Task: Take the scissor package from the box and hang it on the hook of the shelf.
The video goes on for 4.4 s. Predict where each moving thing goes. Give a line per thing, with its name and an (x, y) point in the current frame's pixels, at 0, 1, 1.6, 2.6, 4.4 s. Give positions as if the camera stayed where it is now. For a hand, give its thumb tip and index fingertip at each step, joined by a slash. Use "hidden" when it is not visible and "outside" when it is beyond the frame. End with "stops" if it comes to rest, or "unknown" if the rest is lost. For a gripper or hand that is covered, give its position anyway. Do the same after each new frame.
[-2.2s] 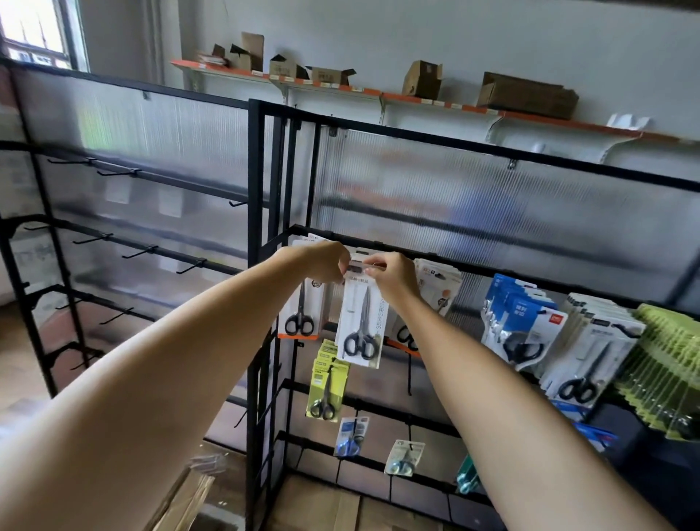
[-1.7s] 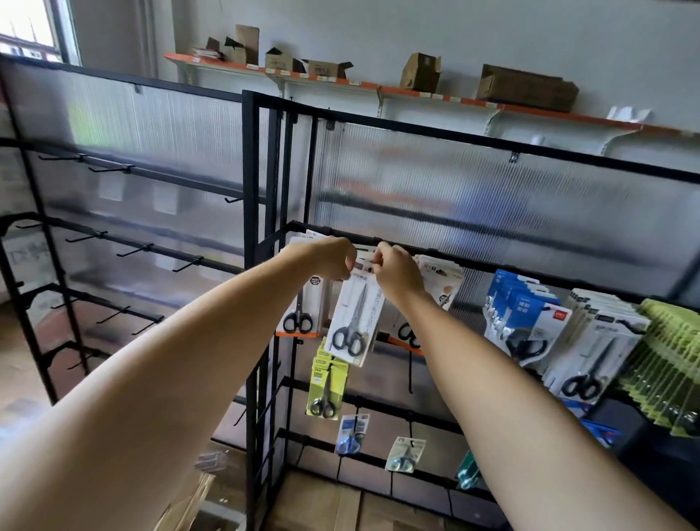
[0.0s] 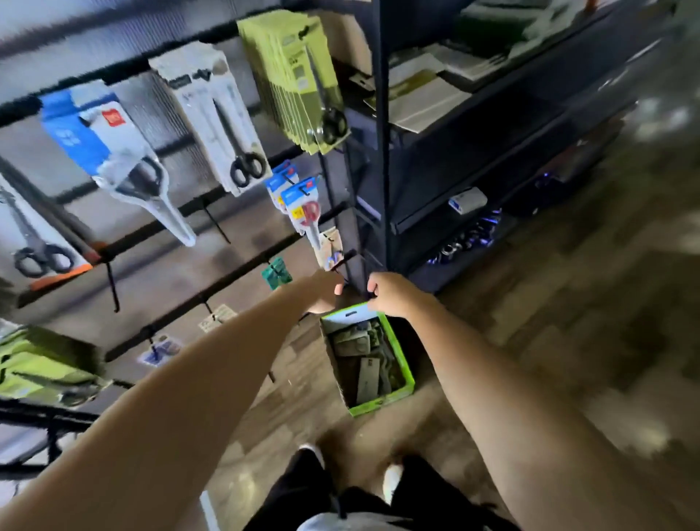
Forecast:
small blue-and-white scissors package: (369, 378) (369, 378) (370, 367) (362, 375) (308, 269)
cream package of light-blue scissors: hidden (371, 317) (365, 341) hidden (276, 292)
left hand: (334, 298)/(338, 288) (359, 332)/(366, 334) (358, 356)/(367, 353) (356, 351)/(360, 351) (273, 268)/(273, 267)
right hand: (371, 302)/(369, 290) (369, 359)/(377, 356) (366, 372)/(377, 370) (360, 385)/(366, 382) (306, 254)/(315, 241)

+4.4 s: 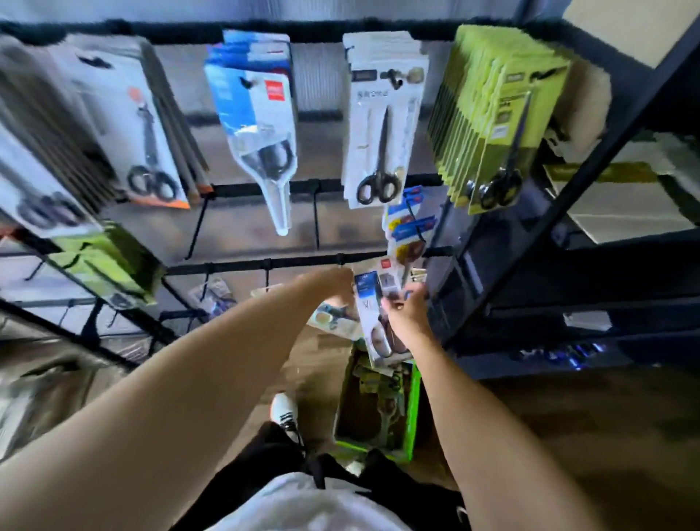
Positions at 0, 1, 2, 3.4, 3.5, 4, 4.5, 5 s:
small blue-and-white scissors package: (378, 313) (174, 350) (165, 380) (242, 345) (234, 344) (204, 329) (204, 325) (205, 296)
cream package of light-blue scissors: (334, 319) (110, 350) (107, 353) (192, 331) (183, 332) (162, 334) (162, 335) (158, 341)
left hand: (346, 297)/(345, 292) (84, 327)/(112, 311) (76, 338)/(106, 313) (181, 322)/(192, 315) (173, 320)/(182, 315) (149, 330)/(152, 326) (150, 328)/(159, 320) (147, 331)/(152, 328)
right hand: (386, 302)/(403, 292) (163, 316)/(172, 314) (175, 331)/(170, 340) (244, 316)/(240, 320) (237, 315)/(234, 319) (206, 303)/(201, 309) (210, 297)/(206, 304) (221, 316)/(223, 313)

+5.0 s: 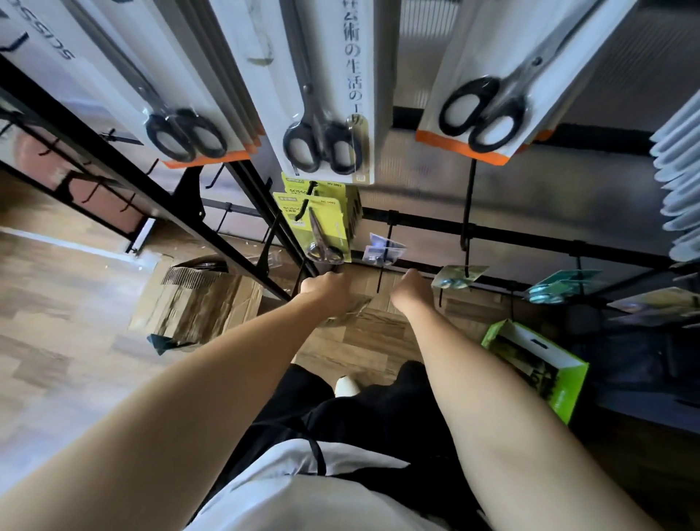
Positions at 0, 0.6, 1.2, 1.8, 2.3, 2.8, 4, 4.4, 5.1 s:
cream package of light-blue scissors: (348, 308) (364, 308) (373, 304) (443, 381) (458, 339) (456, 297) (456, 276) stops
left hand: (339, 293)/(340, 287) (344, 316)/(344, 302) (329, 304)/(335, 297) (387, 345)/(397, 335) (439, 310)/(435, 300) (445, 289)/(435, 281) (535, 399)/(538, 387) (610, 443)/(613, 432) (556, 408)/(559, 406)
right hand: (411, 289)/(409, 282) (406, 299)/(402, 288) (395, 280)/(398, 286) (470, 382)/(463, 375) (493, 331)/(486, 328) (486, 285)/(474, 285) (549, 452)/(567, 451) (600, 486)/(608, 485) (546, 441)/(550, 441)

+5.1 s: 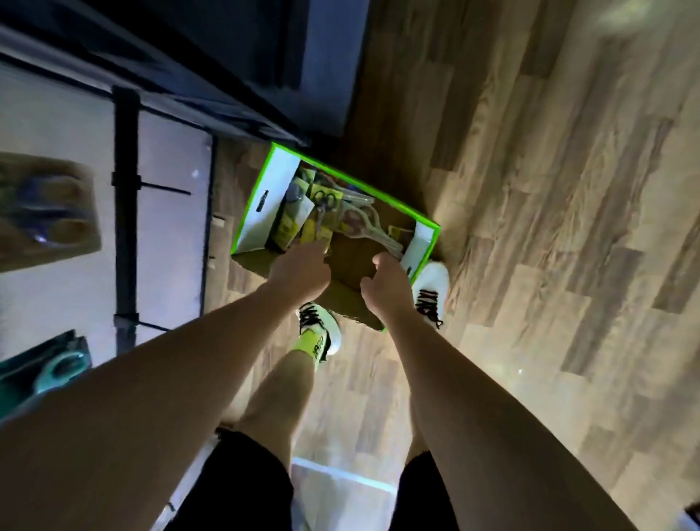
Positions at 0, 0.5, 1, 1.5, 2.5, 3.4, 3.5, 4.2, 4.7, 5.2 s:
blue-topped package of red scissors: (359, 222) (358, 224) (343, 246) (353, 253) (304, 275) (339, 373) (338, 401) outside outside hidden
blue-topped package of red scissors: hidden (362, 217) (362, 217) (362, 217) (353, 253) (338, 391) (337, 439) outside hidden hidden
left hand: (321, 264)/(324, 245) (337, 245)/(336, 238) (330, 254)/(329, 246) (344, 252)/(355, 233) (334, 270)/(333, 273) (330, 387)/(333, 391) (328, 416)/(329, 420) outside unknown
right hand: (372, 279)/(375, 258) (378, 248)/(383, 230) (352, 277)/(355, 273) (368, 250)/(381, 243) (363, 268)/(368, 260) (350, 353)/(368, 359) (353, 390)/(376, 403) outside unknown

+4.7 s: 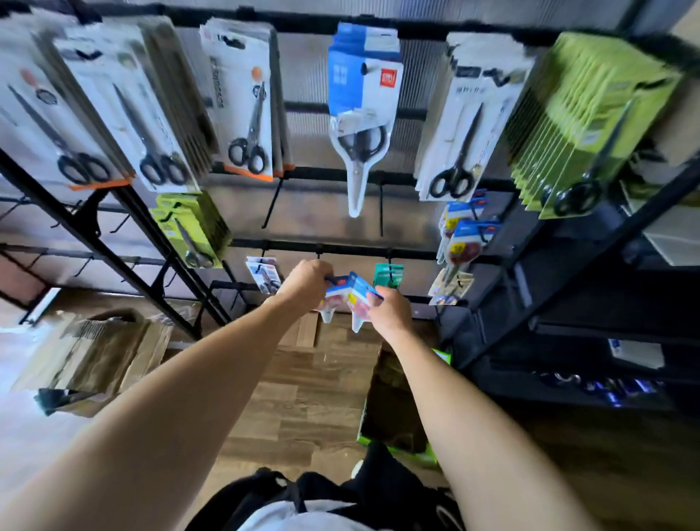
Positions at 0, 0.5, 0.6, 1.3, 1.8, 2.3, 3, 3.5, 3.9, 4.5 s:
blue-topped package of red scissors: (332, 298) (373, 270) (382, 264) (458, 234) (439, 292) (456, 280) (466, 275) (482, 272) (480, 268) (480, 266)
blue-topped package of red scissors: (360, 300) (412, 278) (423, 274) (508, 252) (483, 302) (500, 275) (496, 234) stops
left hand: (334, 291)/(331, 283) (374, 233)/(385, 235) (381, 227)/(393, 230) (461, 181)/(472, 186) (434, 255)/(448, 256) (448, 251)/(465, 246) (463, 248)/(469, 250) (465, 236)/(466, 233) (460, 239)/(464, 234) (467, 234)/(468, 231)
right hand: (372, 295)/(370, 300) (420, 263)/(424, 264) (438, 254)/(441, 254) (533, 229)/(531, 235) (491, 275)/(487, 273) (500, 246)/(496, 241) (475, 262)/(473, 253) (495, 248)/(487, 248) (501, 244)/(497, 248) (499, 242)/(494, 248)

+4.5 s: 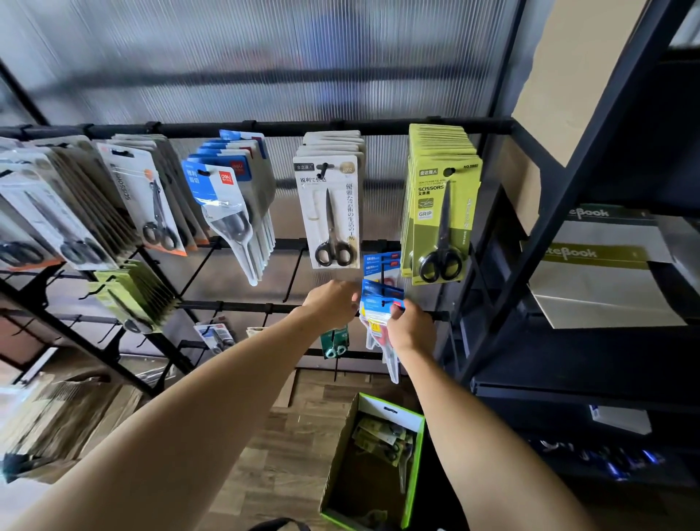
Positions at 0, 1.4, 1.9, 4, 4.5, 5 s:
green package of black scissors: (377, 445) (377, 445) (377, 445) (363, 492) (366, 480) (325, 462)
green scissors package with white label: (380, 430) (380, 430) (380, 430) (375, 469) (356, 458) (314, 438)
left hand: (354, 299)/(359, 296) (376, 443)/(391, 433) (374, 444)/(379, 444) (371, 463)/(376, 465) (361, 451)/(368, 454) (307, 432)/(312, 434)
right hand: (398, 304)/(399, 310) (375, 465)/(386, 471) (367, 475)/(374, 481) (358, 488)/(363, 492) (358, 479)/(367, 480) (321, 459)/(328, 453)

